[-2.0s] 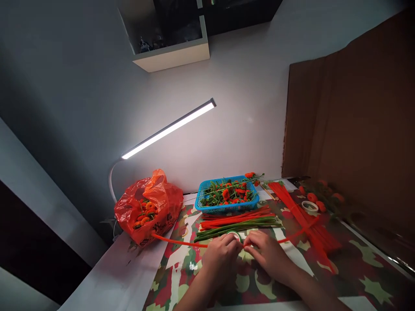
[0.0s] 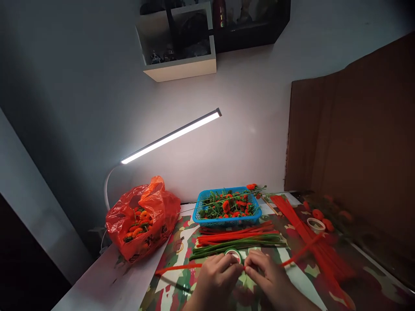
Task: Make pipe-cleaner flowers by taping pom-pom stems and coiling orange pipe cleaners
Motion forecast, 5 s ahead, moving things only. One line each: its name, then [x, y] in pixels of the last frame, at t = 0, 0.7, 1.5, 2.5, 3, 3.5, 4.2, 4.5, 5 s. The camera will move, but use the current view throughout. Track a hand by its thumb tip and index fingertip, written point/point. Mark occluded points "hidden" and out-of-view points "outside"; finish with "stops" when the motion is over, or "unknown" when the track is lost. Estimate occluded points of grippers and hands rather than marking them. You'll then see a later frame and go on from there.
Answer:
left hand: [241, 272]/[243, 272] [238, 268]/[238, 276] [243, 273]/[245, 273] [241, 271]/[244, 274] [242, 274]/[238, 279] [237, 270]/[239, 276] [242, 275]/[238, 280] stops

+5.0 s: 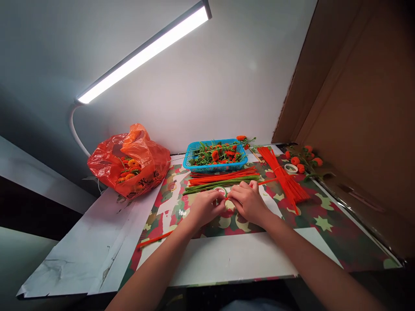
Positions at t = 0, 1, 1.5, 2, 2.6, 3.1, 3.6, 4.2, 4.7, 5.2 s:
long orange pipe cleaner: [226, 199] [225, 200] [225, 200] [227, 196] [233, 177] [247, 181] [264, 186] [272, 186] [274, 186] [275, 184]
thin wooden stick: hidden hidden hidden hidden hidden hidden hidden hidden [219, 179] [211, 168]
left hand: [223, 201]/[222, 205] [222, 202]/[220, 207] [224, 202]/[221, 209] [222, 197]/[220, 202] [197, 181]/[196, 186] [213, 192]/[211, 200] [206, 191]/[210, 191] [211, 188]/[211, 189] [207, 183]/[207, 185] [206, 179]/[207, 178]
right hand: [230, 196]/[230, 201] [231, 200]/[228, 204] [231, 200]/[228, 203] [237, 192]/[234, 196] [270, 175]/[266, 175] [228, 197]/[220, 188] [231, 197]/[226, 201] [226, 198]/[230, 207] [226, 198]/[227, 203] [227, 197]/[236, 203]

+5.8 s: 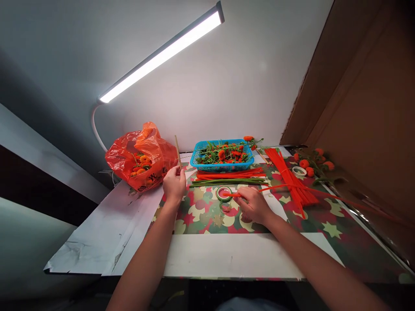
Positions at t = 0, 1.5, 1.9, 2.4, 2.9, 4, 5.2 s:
thin wooden stick: [178, 158] [185, 165] [185, 165] [177, 166] [216, 165] [227, 174] hidden
left hand: [182, 170]/[183, 167] [183, 176]/[186, 175] [183, 176]/[184, 175] [177, 177]/[177, 177] [214, 181]/[216, 181] [221, 183]/[219, 189] [228, 197]/[226, 202]

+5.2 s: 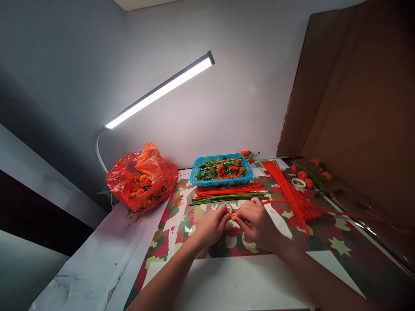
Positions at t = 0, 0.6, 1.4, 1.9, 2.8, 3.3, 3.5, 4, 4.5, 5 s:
thin wooden stick: hidden [230, 186] [252, 241] [253, 240] [255, 240] hidden hidden hidden [240, 198] [255, 228]
left hand: [229, 215]/[228, 220] [222, 200]/[219, 213] [231, 231]/[226, 249] [227, 214]/[224, 224] [232, 231]/[228, 244] [230, 226]/[227, 238] [228, 221]/[227, 233] [227, 211]/[228, 222] [226, 207]/[227, 218] [231, 223]/[226, 237]
right hand: [234, 215]/[241, 225] [234, 213]/[237, 223] [235, 222]/[241, 229] [235, 215]/[238, 222] [235, 233]/[239, 238] [232, 221]/[235, 227] [232, 216]/[236, 222] [235, 210]/[233, 214] [234, 210]/[230, 212] [236, 227]/[238, 232]

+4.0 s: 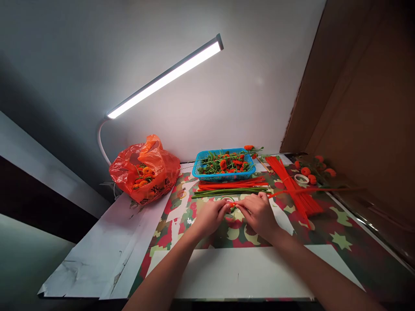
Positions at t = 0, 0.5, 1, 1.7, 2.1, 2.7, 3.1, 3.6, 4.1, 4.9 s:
long orange pipe cleaner: [280, 194] [280, 197] [284, 200] [285, 196] [282, 196] [283, 201] [282, 200] [282, 197] [282, 200] [285, 203]
thin wooden stick: hidden [243, 191] [257, 221] hidden hidden [249, 193] [258, 229] [252, 209] [247, 192] [251, 189]
left hand: [230, 204]/[230, 215] [229, 200]/[229, 210] [234, 216]/[229, 229] [232, 210]/[226, 222] [229, 203]/[230, 212] [232, 200]/[234, 213] [235, 221]/[229, 234] [231, 207]/[230, 217] [229, 201]/[232, 213] [240, 210]/[241, 208]
right hand: [237, 203]/[235, 207] [237, 203]/[233, 205] [239, 220]/[240, 224] [238, 203]/[241, 210] [239, 202]/[238, 205] [240, 203]/[239, 206] [241, 225]/[242, 230] [240, 202]/[240, 207] [240, 200]/[241, 206] [244, 198]/[240, 199]

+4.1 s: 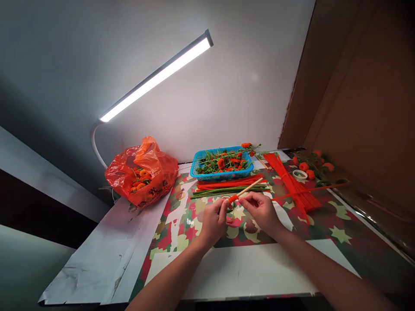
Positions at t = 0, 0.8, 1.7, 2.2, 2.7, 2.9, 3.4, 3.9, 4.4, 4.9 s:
thin wooden stick: [245, 190] [249, 188] [248, 191] [247, 192] [245, 198] [245, 200] [245, 192] [248, 192] [250, 213] [250, 215]
left hand: [227, 201]/[231, 212] [239, 209]/[240, 207] [232, 207]/[235, 205] [236, 208]/[234, 218] [236, 209]/[234, 220] [237, 213]/[233, 223] [236, 205]/[236, 212] [238, 209]/[238, 206] [236, 212]/[229, 219] [234, 222]/[231, 225]
right hand: [238, 199]/[239, 205] [242, 197]/[238, 198] [240, 197]/[237, 199] [239, 200]/[239, 204] [240, 206]/[238, 206] [240, 208]/[236, 209] [239, 200]/[239, 204] [238, 200]/[238, 202] [237, 214]/[235, 214] [240, 210]/[245, 216]

